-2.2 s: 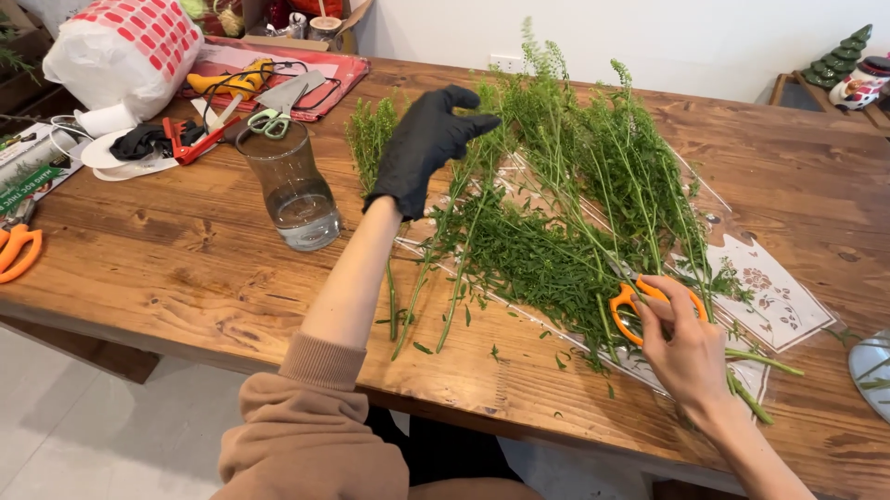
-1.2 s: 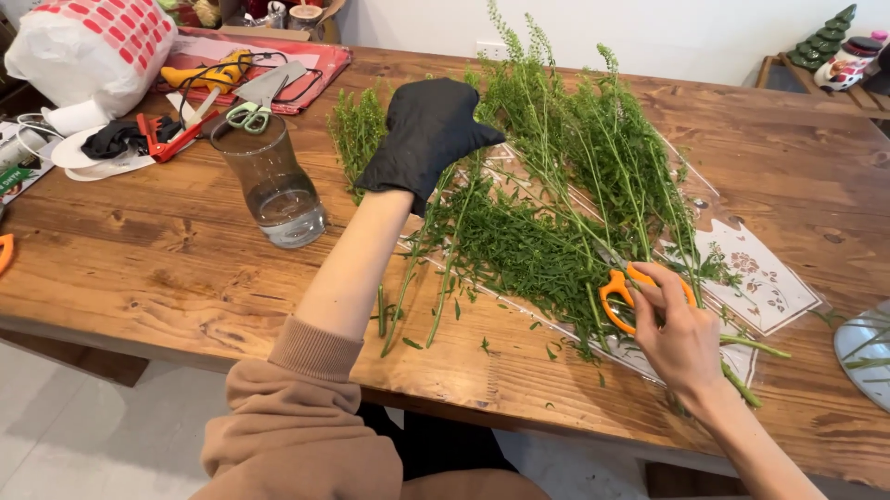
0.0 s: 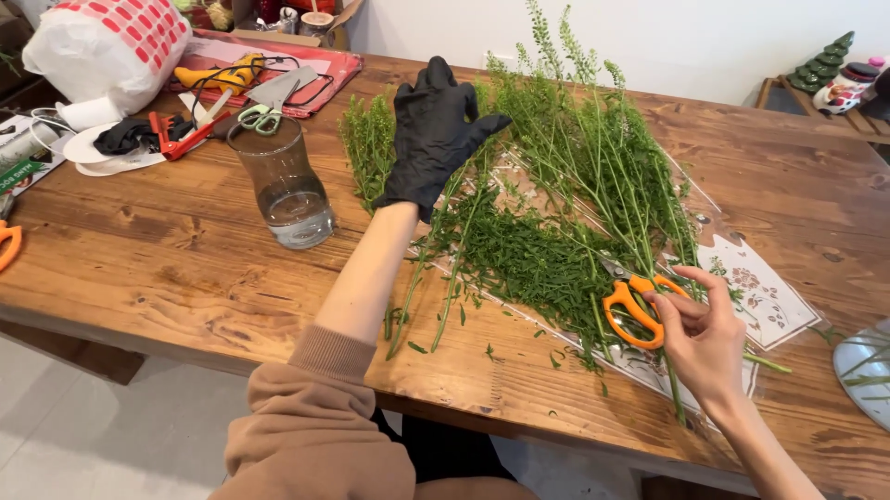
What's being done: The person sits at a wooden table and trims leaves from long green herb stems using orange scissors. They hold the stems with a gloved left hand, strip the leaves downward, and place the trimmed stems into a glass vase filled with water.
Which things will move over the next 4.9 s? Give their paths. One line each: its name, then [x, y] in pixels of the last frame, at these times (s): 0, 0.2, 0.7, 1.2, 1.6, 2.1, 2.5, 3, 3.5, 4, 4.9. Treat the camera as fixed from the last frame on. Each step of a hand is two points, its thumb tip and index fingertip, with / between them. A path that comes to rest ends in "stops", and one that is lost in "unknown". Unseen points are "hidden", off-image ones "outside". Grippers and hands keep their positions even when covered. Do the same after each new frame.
long branching green herb stem: [629, 233] [634, 231] [646, 236] [648, 234] [649, 235] [647, 234] [639, 223] [649, 197] [705, 136] outside outside
left hand: [512, 120]/[470, 118] [509, 131]/[473, 131] [414, 57]/[411, 73] [489, 149]/[487, 93] [523, 135]/[515, 136] [475, 122]/[481, 124] [538, 123]/[540, 147] [659, 215]/[653, 223] [725, 86]/[739, 94] outside outside
right hand: [655, 301]/[673, 270] [663, 300]/[681, 269] [670, 299]/[687, 271] [681, 308]/[685, 271] [682, 309]/[682, 274] [679, 310]/[682, 276] [665, 306]/[668, 273] [660, 252]/[668, 227] [692, 236]/[686, 206] outside outside

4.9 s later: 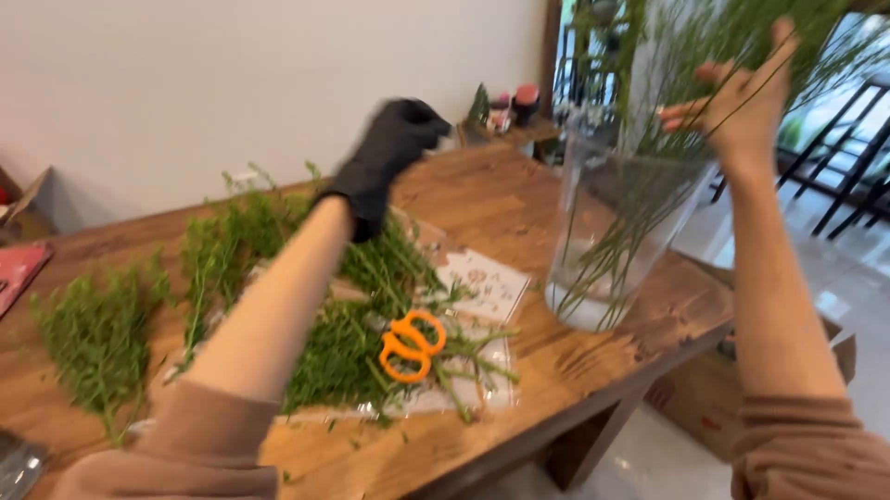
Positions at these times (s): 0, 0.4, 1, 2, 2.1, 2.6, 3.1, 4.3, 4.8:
orange-handled scissors: [407, 343] [407, 343] [373, 360] [394, 312] stops
long leafy green herb stem: [176, 380] [176, 380] [176, 380] [272, 315] [275, 309] [283, 241] [325, 231] [294, 348] [314, 372]
left hand: [448, 129]/[448, 130] [253, 182]/[259, 197] [104, 414]/[108, 416] [277, 304]/[288, 309] [281, 303]/[286, 304] [279, 217]/[301, 230] [313, 247]/[325, 270] [245, 310]/[260, 311] [269, 319]/[284, 318]
right hand: [718, 67]/[778, 19] [651, 101]/[637, 92] [390, 369]/[375, 333] [289, 365]/[275, 370] [296, 360]/[277, 355] [298, 253]/[330, 231] [339, 194]/[362, 188] [283, 357]/[306, 305] [268, 308]/[316, 255]

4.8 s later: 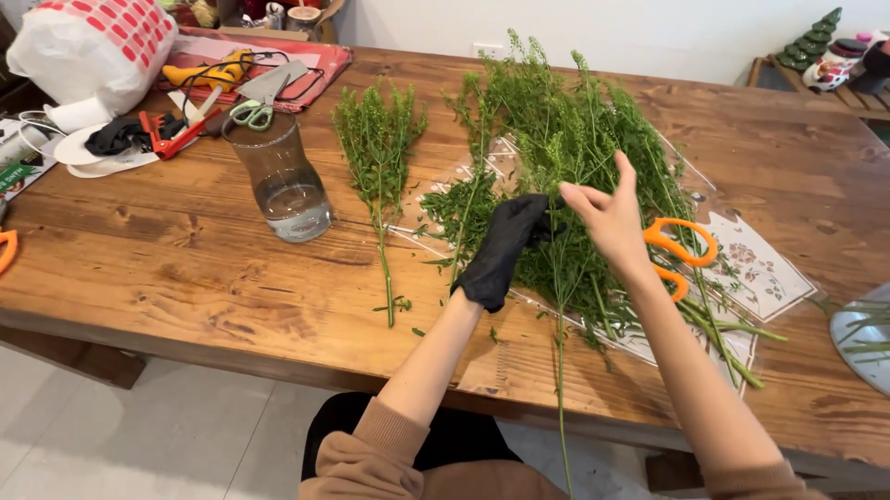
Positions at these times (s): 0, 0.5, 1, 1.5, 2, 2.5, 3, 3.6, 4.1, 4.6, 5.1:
long leafy green herb stem: [559, 264] [557, 265] [530, 266] [541, 244] [537, 243] [537, 250] [521, 252] [520, 237] [518, 240] [530, 242] [530, 240]
left hand: [548, 196]/[553, 201] [577, 230]/[575, 234] [538, 236]/[540, 240] [513, 222]/[487, 207] [573, 135]/[567, 148] [560, 235]/[553, 236] [525, 240]/[522, 244] [505, 161]/[506, 148] [546, 149]/[546, 146] [530, 207]/[522, 211] [556, 113]/[551, 124]
right hand: [563, 185]/[623, 153] [579, 175]/[621, 147] [659, 153]/[682, 151] [580, 140]/[612, 115] [569, 136]/[597, 100] [570, 152]/[609, 123] [568, 140]/[583, 134] [543, 121]/[558, 86] [537, 114]/[566, 81] [557, 133]/[593, 116] [565, 105]/[591, 80]

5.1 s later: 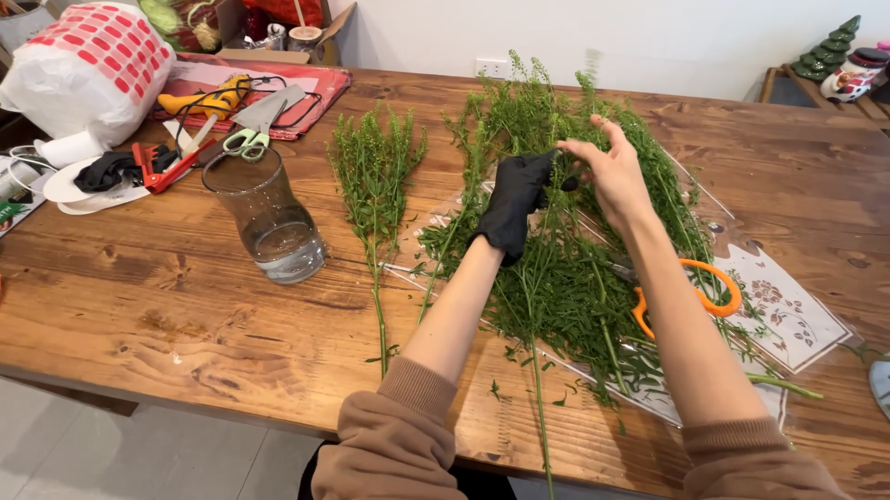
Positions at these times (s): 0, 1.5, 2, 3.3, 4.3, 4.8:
long leafy green herb stem: [531, 285] [543, 286] [545, 294] [543, 290] [571, 292] [577, 290]
left hand: [557, 153]/[553, 162] [565, 192]/[559, 201] [556, 200]/[558, 218] [536, 182]/[549, 179] [595, 156]/[590, 166] [579, 180]/[577, 191]
right hand: [567, 146]/[594, 117] [561, 139]/[602, 119] [561, 163]/[596, 132] [623, 116]/[635, 100] [568, 140]/[590, 106] [618, 123]/[620, 119]

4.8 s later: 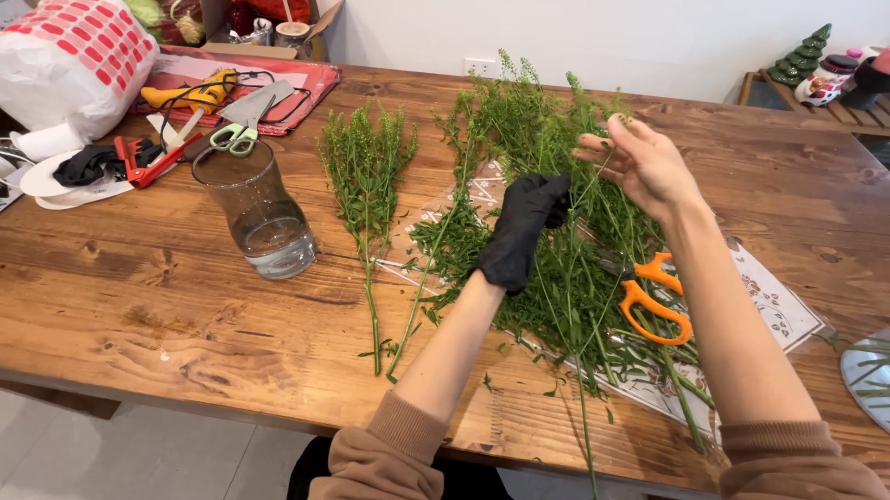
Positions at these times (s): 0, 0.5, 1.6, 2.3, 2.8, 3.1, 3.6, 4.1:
long leafy green herb stem: [569, 285] [565, 285] [578, 291] [575, 293] [558, 300] [547, 290] [560, 289] [567, 284]
left hand: [571, 177]/[569, 188] [599, 151]/[597, 151] [598, 191]/[585, 174] [609, 201]/[594, 213] [582, 207]/[568, 201] [585, 240]/[561, 242] [536, 214]/[534, 205] [579, 158]/[579, 176]
right hand: [610, 119]/[611, 117] [592, 124]/[616, 99] [572, 151]/[602, 132] [569, 145]/[598, 129] [557, 181]/[605, 138] [579, 170]/[625, 140] [614, 152]/[623, 145] [598, 134]/[658, 87]

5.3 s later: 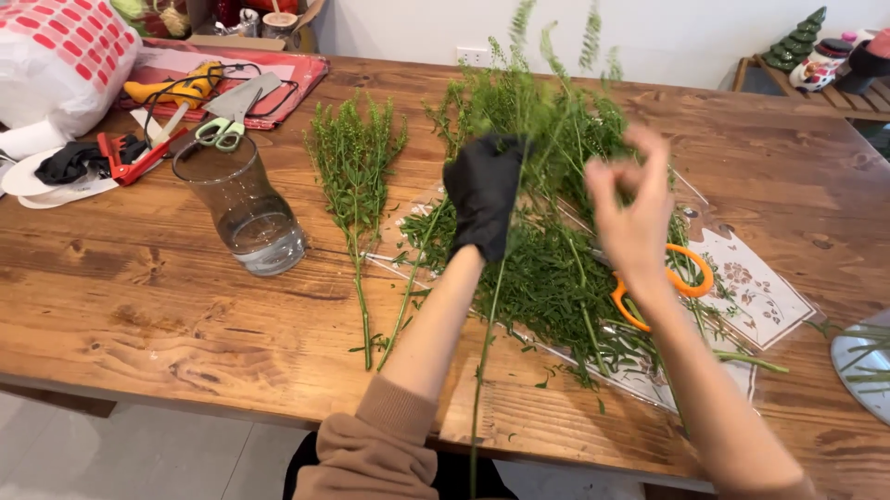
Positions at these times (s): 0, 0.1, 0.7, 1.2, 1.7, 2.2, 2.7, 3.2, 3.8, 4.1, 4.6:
long leafy green herb stem: [501, 264] [512, 242] [576, 243] [565, 245] [569, 250] [571, 263] [570, 268] [580, 271] [579, 270] [569, 278] [579, 273]
left hand: [534, 141]/[524, 147] [523, 108]/[508, 118] [506, 84]/[481, 114] [545, 192]/[552, 195] [575, 244]/[569, 230] [567, 265]/[554, 236] [554, 223]/[520, 171] [439, 147]/[451, 153] [480, 184]/[500, 193] [516, 193]/[527, 223] [515, 215]/[522, 212]
right hand: [590, 159]/[623, 127] [532, 230]/[562, 194] [569, 247]/[611, 217] [569, 261]/[601, 229] [569, 274]/[602, 243] [581, 287]/[597, 254] [594, 314]/[614, 270] [606, 333]/[626, 284] [621, 326]/[632, 281] [606, 331]/[610, 284] [608, 319]/[620, 276]

